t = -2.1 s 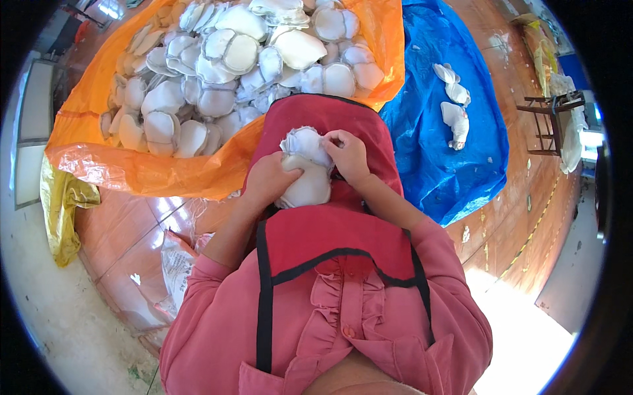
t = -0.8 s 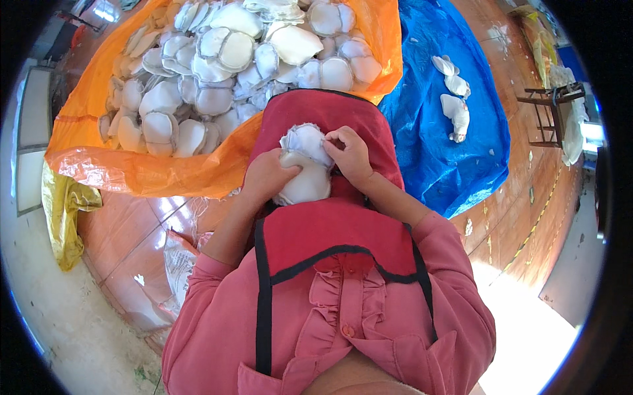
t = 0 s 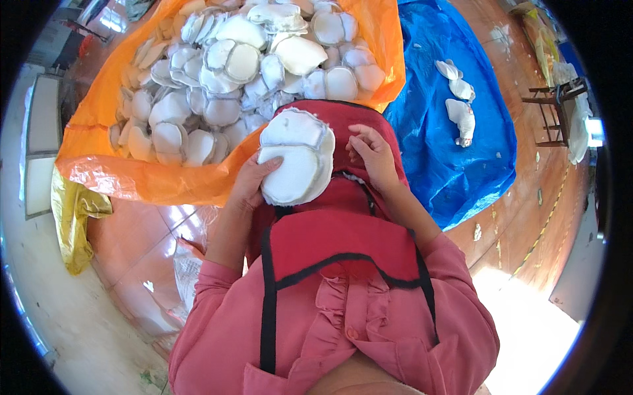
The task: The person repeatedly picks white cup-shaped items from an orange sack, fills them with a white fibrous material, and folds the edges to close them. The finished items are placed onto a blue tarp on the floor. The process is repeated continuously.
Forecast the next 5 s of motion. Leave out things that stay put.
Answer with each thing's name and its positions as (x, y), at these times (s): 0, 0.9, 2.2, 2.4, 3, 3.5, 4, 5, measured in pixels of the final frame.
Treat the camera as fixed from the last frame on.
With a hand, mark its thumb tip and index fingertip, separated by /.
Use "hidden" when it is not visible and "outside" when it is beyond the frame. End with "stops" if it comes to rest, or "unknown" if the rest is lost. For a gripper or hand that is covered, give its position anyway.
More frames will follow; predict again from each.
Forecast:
white padded fabric piece: (296, 158) (296, 143) (314, 138) (313, 137) (316, 134) (317, 136) (320, 133) (323, 133)
left hand: (280, 159)/(283, 145) (286, 157)/(278, 140) (306, 140)/(302, 139) (308, 138)/(305, 137) (320, 142)/(316, 143) (317, 140)/(313, 142) (332, 155)/(328, 155) (325, 162)/(324, 160)
right hand: (353, 139)/(348, 130) (334, 141)/(334, 129) (322, 149)/(324, 135) (328, 145)/(331, 135) (330, 143)/(325, 141) (332, 143)/(329, 139) (337, 147)/(342, 142) (329, 142)/(339, 144)

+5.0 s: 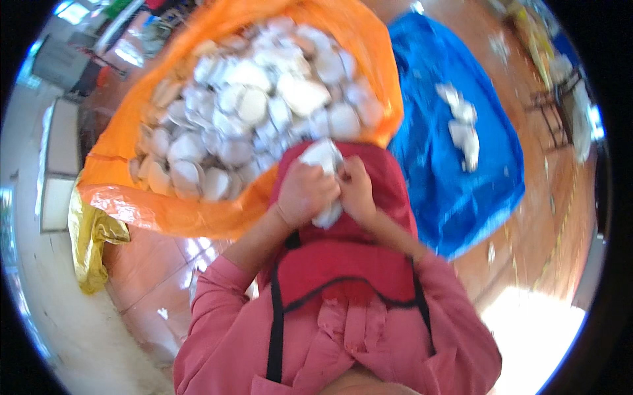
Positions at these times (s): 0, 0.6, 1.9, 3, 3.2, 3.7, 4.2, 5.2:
white padded fabric piece: (325, 170) (326, 161) (331, 189) (328, 195) (331, 195) (336, 200) (342, 208) (345, 206)
left hand: (328, 196)/(326, 194) (333, 187)/(318, 164) (328, 181)/(327, 172) (320, 193)/(317, 180) (326, 199)/(325, 185) (334, 226)/(338, 202) (336, 234)/(335, 217) (337, 231)/(332, 214)
right hand: (333, 177)/(342, 179) (327, 171)/(337, 173) (351, 170)/(337, 160) (348, 178)/(332, 162) (349, 177)/(337, 160) (348, 179)/(340, 161) (344, 178)/(335, 171) (345, 174)/(336, 175)

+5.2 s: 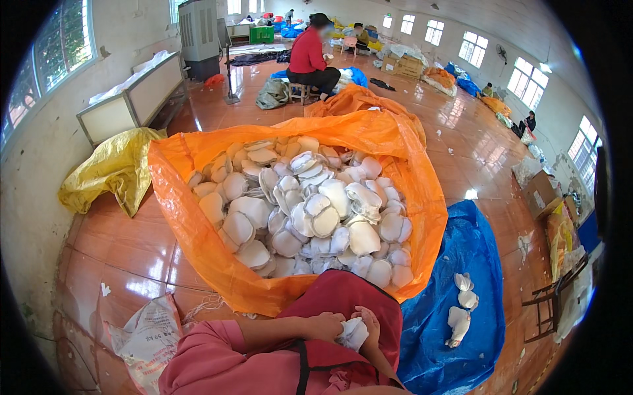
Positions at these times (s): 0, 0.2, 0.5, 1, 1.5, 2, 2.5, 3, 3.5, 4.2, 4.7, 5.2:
white padded fabric piece: (352, 333) (353, 333) (353, 333) (349, 329) (349, 326) (351, 322) (351, 321) (353, 339) (349, 344) (349, 332) (336, 330) (331, 328)
left hand: (337, 347)/(337, 334) (338, 347)/(337, 334) (340, 347)/(337, 333) (339, 347)/(339, 327) (344, 338)/(329, 331) (353, 334)/(348, 335) (350, 336)/(354, 327) (340, 352)/(350, 346) (330, 353)/(349, 348) (343, 334)/(356, 319) (330, 332)/(340, 318) (334, 320)/(333, 315)
right hand: (365, 310)/(357, 308) (365, 311)/(357, 308) (364, 311)/(357, 308) (362, 310)/(355, 307) (368, 307)/(362, 303) (370, 305)/(363, 298) (375, 305)/(361, 301) (355, 313)/(345, 322) (349, 328)/(345, 335) (369, 335)/(347, 321) (341, 333)/(341, 323) (337, 318)/(340, 312)

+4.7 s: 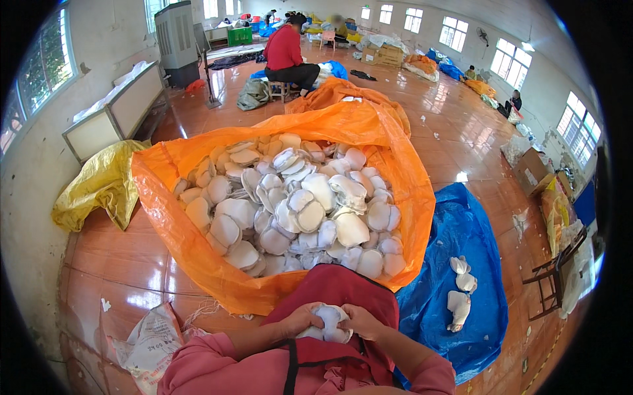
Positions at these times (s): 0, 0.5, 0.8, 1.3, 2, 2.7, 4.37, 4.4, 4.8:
white padded fabric piece: (329, 324) (324, 323) (321, 322) (322, 326) (320, 328) (316, 330) (317, 320) (317, 320) (322, 319)
left hand: (323, 327)/(331, 312) (326, 314)/(325, 310) (322, 321)/(319, 309) (312, 320)/(319, 314) (302, 331)/(315, 323) (304, 328)/(315, 318) (305, 298)/(318, 299) (305, 298)/(317, 299) (312, 300)/(323, 298)
right hand: (335, 327)/(333, 317) (330, 312)/(333, 306) (324, 313)/(330, 307) (329, 324)/(328, 311) (332, 331)/(329, 321) (330, 336)/(321, 318) (327, 321)/(327, 304) (327, 321)/(328, 305) (333, 314)/(332, 304)

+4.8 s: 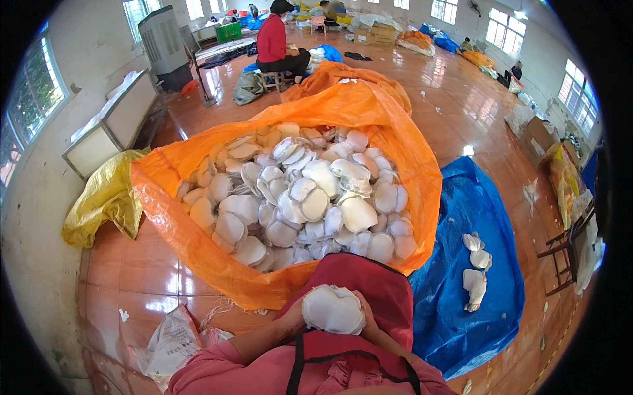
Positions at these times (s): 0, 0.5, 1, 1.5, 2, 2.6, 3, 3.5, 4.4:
left hand: (320, 292)/(332, 289) (326, 297)/(334, 289) (329, 306)/(330, 288) (322, 293)/(328, 288) (315, 295)/(321, 293) (325, 293)/(329, 292) (335, 294)/(334, 288) (335, 297)/(334, 292) (331, 289)/(342, 285)
right hand: (344, 304)/(342, 294) (349, 302)/(342, 298) (347, 301)/(340, 297) (333, 320)/(343, 294) (338, 307)/(342, 295) (344, 300)/(346, 292) (345, 301)/(348, 292) (351, 295)/(351, 290) (351, 298)/(353, 291)

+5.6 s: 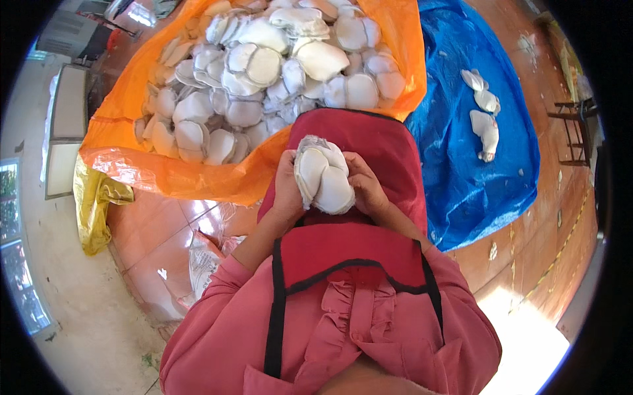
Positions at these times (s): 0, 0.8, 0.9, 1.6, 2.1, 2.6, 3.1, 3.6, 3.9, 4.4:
white padded fabric piece: (323, 176) (317, 202) stops
left hand: (309, 159)/(309, 157) (300, 181)/(305, 182) (305, 189)/(307, 188) (306, 204)/(297, 193) (299, 195)/(300, 187) (305, 196)/(302, 189) (302, 200)/(302, 194) (299, 195)/(302, 187) (302, 204)/(304, 195) (303, 210)/(298, 205)
right hand: (346, 181)/(335, 157) (317, 199)/(319, 180) (316, 200)/(320, 183) (326, 203)/(322, 193) (327, 203)/(324, 192) (321, 189)/(326, 184) (332, 203)/(324, 189) (325, 197)/(317, 188) (311, 192)/(320, 188) (336, 208)/(321, 193)

